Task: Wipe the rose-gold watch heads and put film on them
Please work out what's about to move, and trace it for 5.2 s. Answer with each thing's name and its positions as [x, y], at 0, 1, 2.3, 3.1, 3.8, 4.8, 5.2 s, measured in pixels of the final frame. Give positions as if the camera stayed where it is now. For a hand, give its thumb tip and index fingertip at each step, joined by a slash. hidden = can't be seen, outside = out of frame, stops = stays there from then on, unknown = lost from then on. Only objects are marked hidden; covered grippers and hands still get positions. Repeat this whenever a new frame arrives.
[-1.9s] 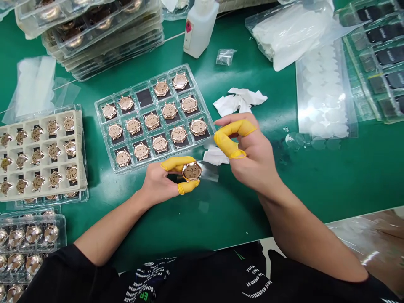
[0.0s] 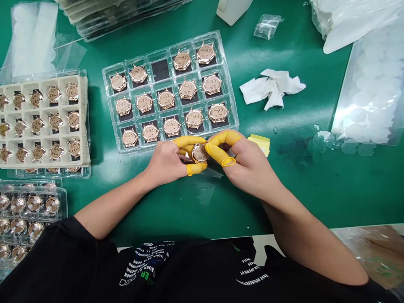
yellow and white pad: [260, 144] [260, 144] [211, 149] [208, 149] [208, 150] [239, 144] hidden
clear film backing strip: [213, 173] [213, 173] hidden hidden hidden [216, 162] [213, 165]
right hand: [204, 148]/[208, 151] [201, 147]/[207, 151] [225, 157]/[216, 164] [219, 153]/[201, 156] [221, 149]/[205, 152] [234, 145]/[236, 150] [223, 140]/[232, 121]

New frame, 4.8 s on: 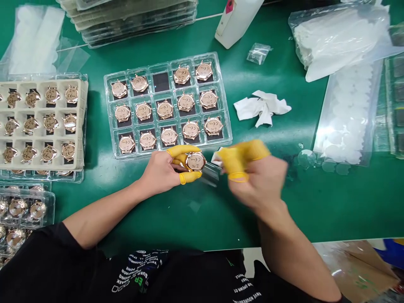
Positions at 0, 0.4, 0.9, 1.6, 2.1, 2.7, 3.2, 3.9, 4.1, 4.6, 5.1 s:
rose-gold watch head: [195, 162] [198, 163] [176, 70] [160, 84] stops
rose-gold watch head: [182, 75] [182, 75] [182, 75] [180, 80] [197, 160] [194, 160] stops
small folded white wipe: [217, 157] [217, 157] [217, 157] [217, 157] [220, 158] [224, 158] [197, 159] [204, 165] [203, 160] [203, 158] [207, 156]
yellow and white pad: [232, 157] hidden hidden [261, 136] stops
clear film backing strip: [210, 173] [208, 176] hidden hidden [207, 180] [209, 168] [207, 171] [205, 175] [205, 176] hidden hidden
left hand: [200, 177]/[200, 153] [198, 176]/[204, 156] [204, 179]/[205, 157] [202, 176]/[204, 160] [201, 178]/[200, 151] stops
right hand: [227, 158]/[230, 163] [217, 152]/[227, 135] [179, 73]/[184, 68] [181, 83]/[182, 73] [187, 166]/[197, 145] [231, 160]/[231, 157] [209, 162]/[197, 157] [200, 158]/[200, 159] [199, 159]/[196, 158] [201, 159]/[196, 158] [201, 157]/[200, 159]

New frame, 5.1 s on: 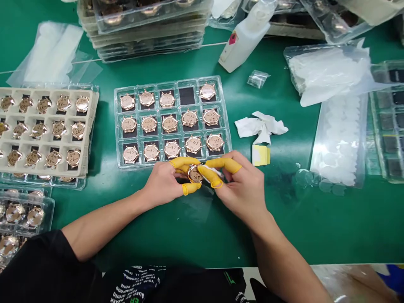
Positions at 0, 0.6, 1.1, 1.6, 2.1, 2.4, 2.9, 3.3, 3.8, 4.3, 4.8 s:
rose-gold watch head: [195, 173] [193, 172] [198, 177] [201, 180] [199, 174] [198, 176] [199, 177] [200, 176] [201, 176] [199, 175] [197, 175]
small folded white wipe: [210, 173] [207, 181] [234, 171] stops
yellow and white pad: [261, 155] [261, 155] [261, 155] [261, 155] [261, 155] [261, 155] [261, 155] [261, 155] [265, 155] [233, 171] [220, 176]
clear film backing strip: hidden hidden [216, 174] [213, 176] [197, 203] [210, 196] [210, 197] [212, 190] [213, 191] [210, 189] [209, 185]
right hand: [204, 172]/[203, 174] [200, 170]/[199, 172] [221, 175]/[221, 162] [226, 176]/[221, 176] [209, 177]/[211, 175] [202, 179]/[205, 176] [201, 177]/[205, 177] [229, 164]/[234, 164] [258, 168]/[273, 166] [231, 177]/[237, 184] [227, 183]/[220, 185]

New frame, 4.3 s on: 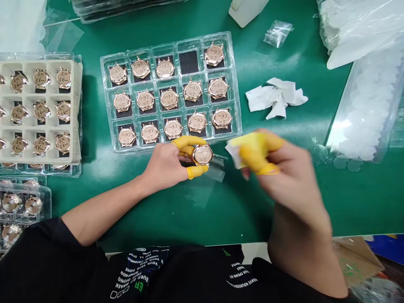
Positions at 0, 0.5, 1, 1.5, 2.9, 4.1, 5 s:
rose-gold watch head: [203, 155] [201, 155] [199, 155] [188, 60] stops
rose-gold watch head: [214, 56] [214, 56] [214, 56] [210, 58] [200, 150] [203, 155] [212, 170]
small folded white wipe: [235, 155] [235, 155] [235, 155] [235, 155] [248, 153] [240, 158] [240, 158]
yellow and white pad: [243, 148] [227, 155] [243, 161] [259, 168] stops
clear film backing strip: [215, 169] [214, 165] [213, 162] [211, 158] [221, 157] [222, 159] hidden
left hand: [205, 170]/[206, 147] [206, 170]/[204, 146] [204, 167]/[209, 145] [207, 167]/[208, 143] [204, 166]/[201, 140] [206, 170]/[203, 145] [212, 180]/[216, 158]
right hand: [241, 154]/[247, 162] [235, 162]/[227, 164] [208, 155]/[212, 132] [199, 54]/[216, 40] [238, 148]/[243, 144] [238, 141]/[237, 141] [232, 155]/[226, 160]

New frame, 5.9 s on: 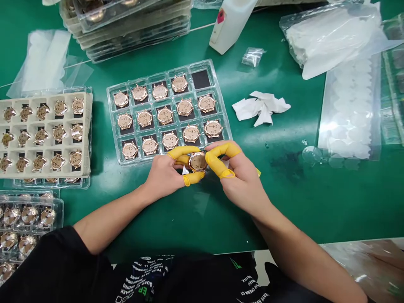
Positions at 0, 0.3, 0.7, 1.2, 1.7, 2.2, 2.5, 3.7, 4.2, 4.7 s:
yellow and white pad: [258, 173] [258, 173] [258, 173] hidden hidden hidden hidden [252, 175] [252, 151] [218, 163]
right hand: [210, 157]/[209, 157] [205, 161]/[206, 162] [203, 158]/[205, 163] [206, 160]/[208, 165] [206, 162]/[208, 164] [206, 162]/[208, 164] [206, 162]/[207, 164] [236, 174]/[248, 163] [244, 160]/[245, 161] [214, 170]/[205, 170]

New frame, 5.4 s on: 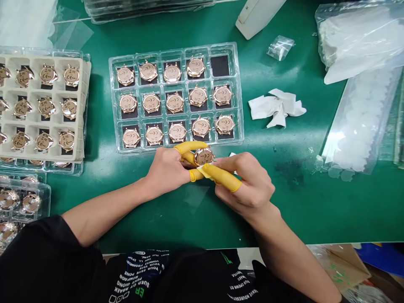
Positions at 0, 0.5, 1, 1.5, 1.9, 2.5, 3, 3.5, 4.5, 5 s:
rose-gold watch head: [204, 157] [201, 156] [203, 156] [201, 155] [201, 153] [204, 158] [234, 95] [217, 65] [215, 67] [215, 67]
yellow and white pad: [213, 167] [220, 162] [223, 158] [279, 147] [279, 147] [279, 147] [279, 147] [271, 139] [250, 118] [178, 112]
left hand: [208, 173]/[207, 148] [204, 170]/[205, 147] [204, 170]/[207, 147] [203, 168]/[205, 145] [201, 168]/[204, 146] [205, 172]/[213, 147] [205, 168]/[211, 151] [205, 168]/[211, 154] [211, 171]/[214, 155] [209, 168]/[214, 156]
right hand: [218, 171]/[208, 177] [219, 167]/[212, 162] [229, 163]/[227, 164] unknown

